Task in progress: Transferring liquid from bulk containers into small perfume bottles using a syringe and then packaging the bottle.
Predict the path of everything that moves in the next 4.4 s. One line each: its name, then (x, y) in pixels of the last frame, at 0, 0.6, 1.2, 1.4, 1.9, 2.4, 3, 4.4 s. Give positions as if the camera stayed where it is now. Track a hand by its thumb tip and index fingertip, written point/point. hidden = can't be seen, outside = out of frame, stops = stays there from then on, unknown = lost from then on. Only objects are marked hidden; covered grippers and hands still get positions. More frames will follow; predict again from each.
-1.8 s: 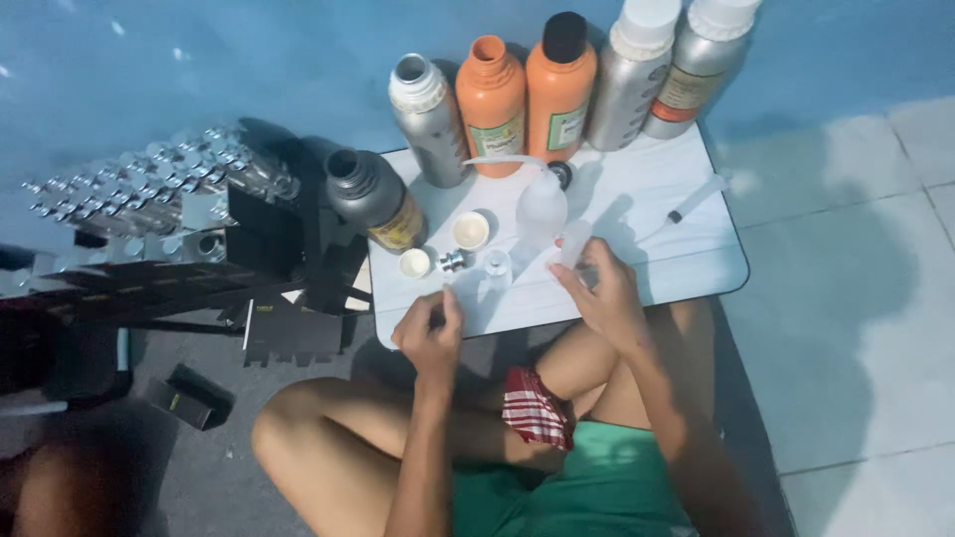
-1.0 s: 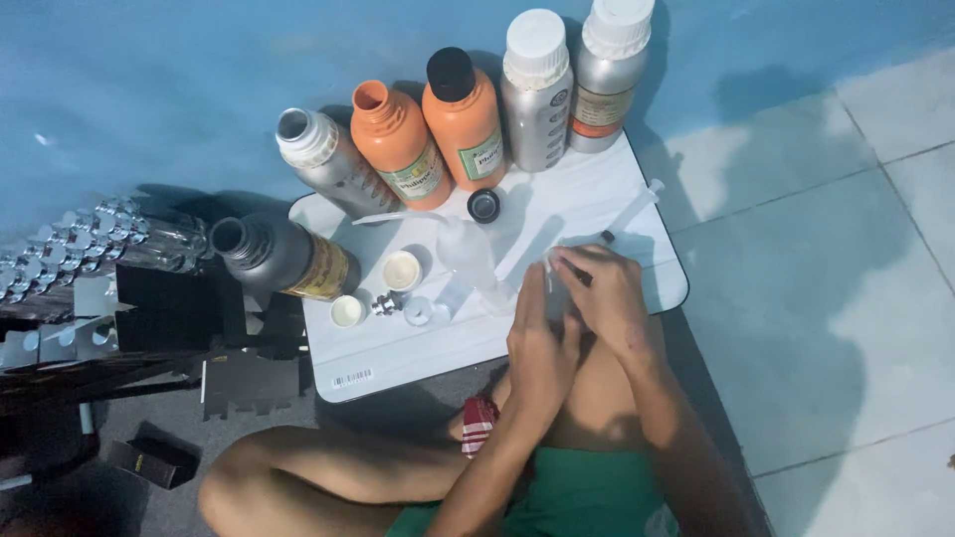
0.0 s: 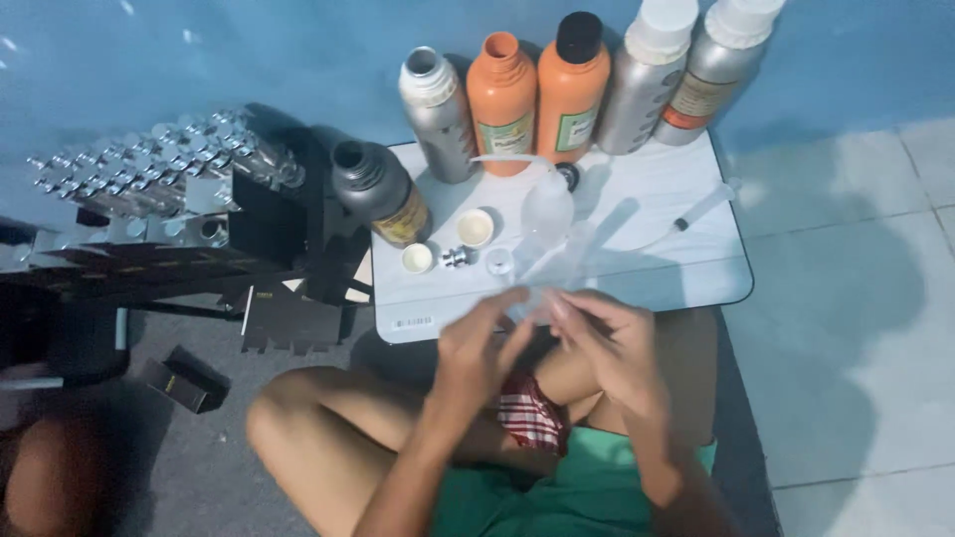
translucent measuring cylinder: (571, 258) (571, 258) (571, 258) (571, 258) (574, 244) (560, 240) stops
small clear plastic funnel: (534, 306) (484, 248) (499, 249) (501, 251) (505, 249) (506, 250) (502, 252) (499, 255)
left hand: (527, 319)/(518, 289) (491, 260)/(483, 227) (506, 271)/(502, 231) stops
right hand: (561, 311)/(548, 294) (562, 324)/(539, 316) (603, 267)/(549, 254) (604, 262)/(559, 244) (611, 257)/(588, 249) (615, 248)/(606, 236) (623, 247)/(613, 238) (636, 245)/(639, 230)

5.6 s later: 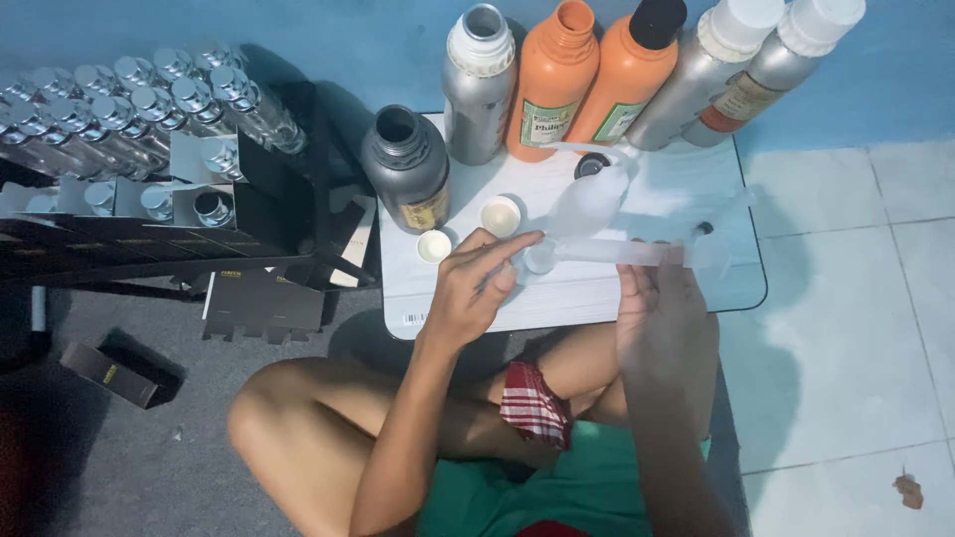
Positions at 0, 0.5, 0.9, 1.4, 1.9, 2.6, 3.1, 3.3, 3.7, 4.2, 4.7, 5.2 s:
right hand: (692, 254)/(657, 239) (693, 256)/(662, 239) (694, 256)/(672, 238) (697, 255)/(669, 242) (697, 257)/(676, 246) (694, 259)/(672, 248) (699, 253)/(679, 245) (700, 253)/(676, 244) (702, 254)/(678, 245) (705, 252)/(683, 243) (704, 254)/(685, 243) (698, 257)/(675, 250)

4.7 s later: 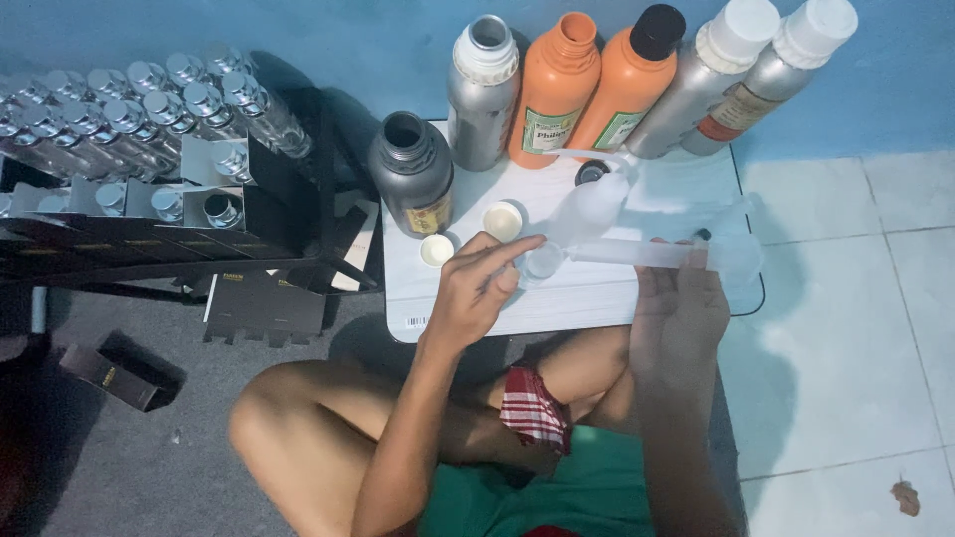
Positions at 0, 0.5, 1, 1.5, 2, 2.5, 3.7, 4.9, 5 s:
translucent measuring cylinder: (649, 255) (644, 256) (646, 257) (644, 257) (644, 257) (643, 257) (641, 258) (664, 207) (661, 206)
right hand: (704, 256)/(685, 246) (699, 259)/(675, 253) (699, 258)/(676, 252) (698, 256)/(675, 250) (698, 258)/(676, 249) (698, 257)/(672, 249) (696, 258)/(672, 252) (658, 220)/(635, 224) (660, 219)/(631, 220)

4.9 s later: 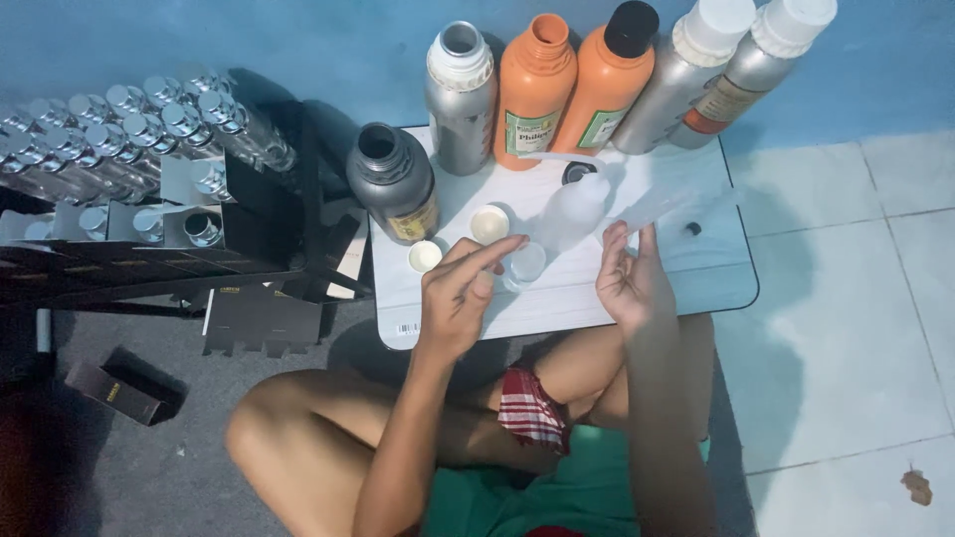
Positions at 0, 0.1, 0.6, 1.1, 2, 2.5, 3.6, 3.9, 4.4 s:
small clear plastic funnel: (525, 263) (525, 263) (529, 267) (533, 266) (618, 305) (621, 287) stops
silver spray cap: hidden hidden hidden hidden (474, 255) (474, 255) (474, 255) (479, 264) (470, 274)
left hand: (492, 275)/(512, 236) (494, 277)/(516, 236) (512, 265)/(520, 240) (517, 269)/(523, 243) (614, 344)/(615, 295) (619, 322)/(617, 284) (456, 288)/(456, 239) (461, 288)/(461, 252) (467, 300)/(458, 264)
right hand: (648, 218)/(624, 223) (649, 218)/(620, 220) (641, 279)/(630, 293) (555, 297)/(563, 302) (633, 314)/(630, 298) (629, 295)/(636, 283) (493, 347)/(492, 281) (479, 338)/(499, 263) (468, 347)/(486, 271)

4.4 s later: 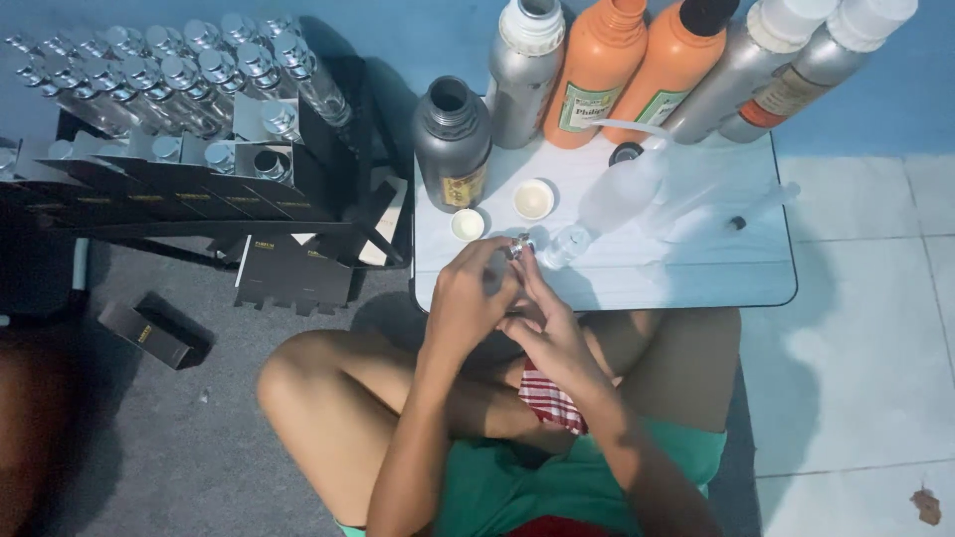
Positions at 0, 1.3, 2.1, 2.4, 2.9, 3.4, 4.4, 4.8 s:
small glass perfume bottle: (566, 246) (566, 246) (566, 246) (566, 246) (588, 257) stops
silver spray cap: (521, 246) (683, 218) (630, 219) (595, 227) (595, 231) (589, 235) stops
left hand: (513, 273)/(507, 237) (530, 244)/(534, 206) (541, 235)/(544, 213) (563, 245)/(567, 211) (587, 250)/(587, 223) (590, 248)/(593, 219) (592, 259)/(589, 218) (589, 258)/(586, 219)
right hand: (506, 321)/(529, 248) (668, 239)/(697, 203) (618, 239)/(636, 209) (586, 251)/(601, 216) (574, 266)/(599, 219) (571, 269)/(583, 239) (572, 269)/(581, 250) (572, 268)/(580, 250)

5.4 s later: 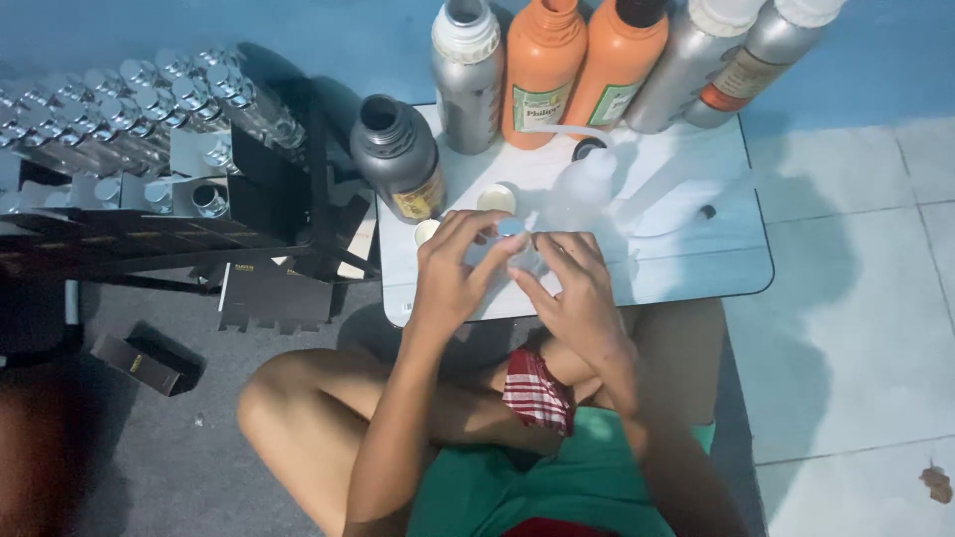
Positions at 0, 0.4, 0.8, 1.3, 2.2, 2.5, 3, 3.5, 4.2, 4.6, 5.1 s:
small glass perfume bottle: (525, 263) (534, 265) (542, 278) (530, 307) (538, 285) (543, 288) (539, 275) (540, 293) (513, 270) (523, 291) (548, 286)
silver spray cap: (507, 230) (505, 233) (500, 245) (503, 265) (512, 241) (518, 244) (520, 233) (522, 249) (479, 242) (492, 243) (523, 270)
left hand: (519, 246)/(503, 218) (505, 242)/(500, 212) (506, 257)/(503, 223) (504, 280)/(517, 247) (518, 239)/(514, 227) (521, 252)/(526, 217) (517, 241)/(523, 213) (515, 254)/(529, 217) (509, 235)/(510, 229) (523, 234)/(513, 246) (547, 285)/(539, 251)
right hand: (517, 271)/(527, 245) (510, 279)/(529, 242) (514, 289)/(530, 252) (550, 279)/(507, 315) (552, 255)/(517, 298) (565, 257)/(522, 299) (557, 258)/(526, 280) (567, 270)/(520, 305) (502, 284)/(508, 273) (530, 265)/(506, 267) (515, 300)/(520, 260)

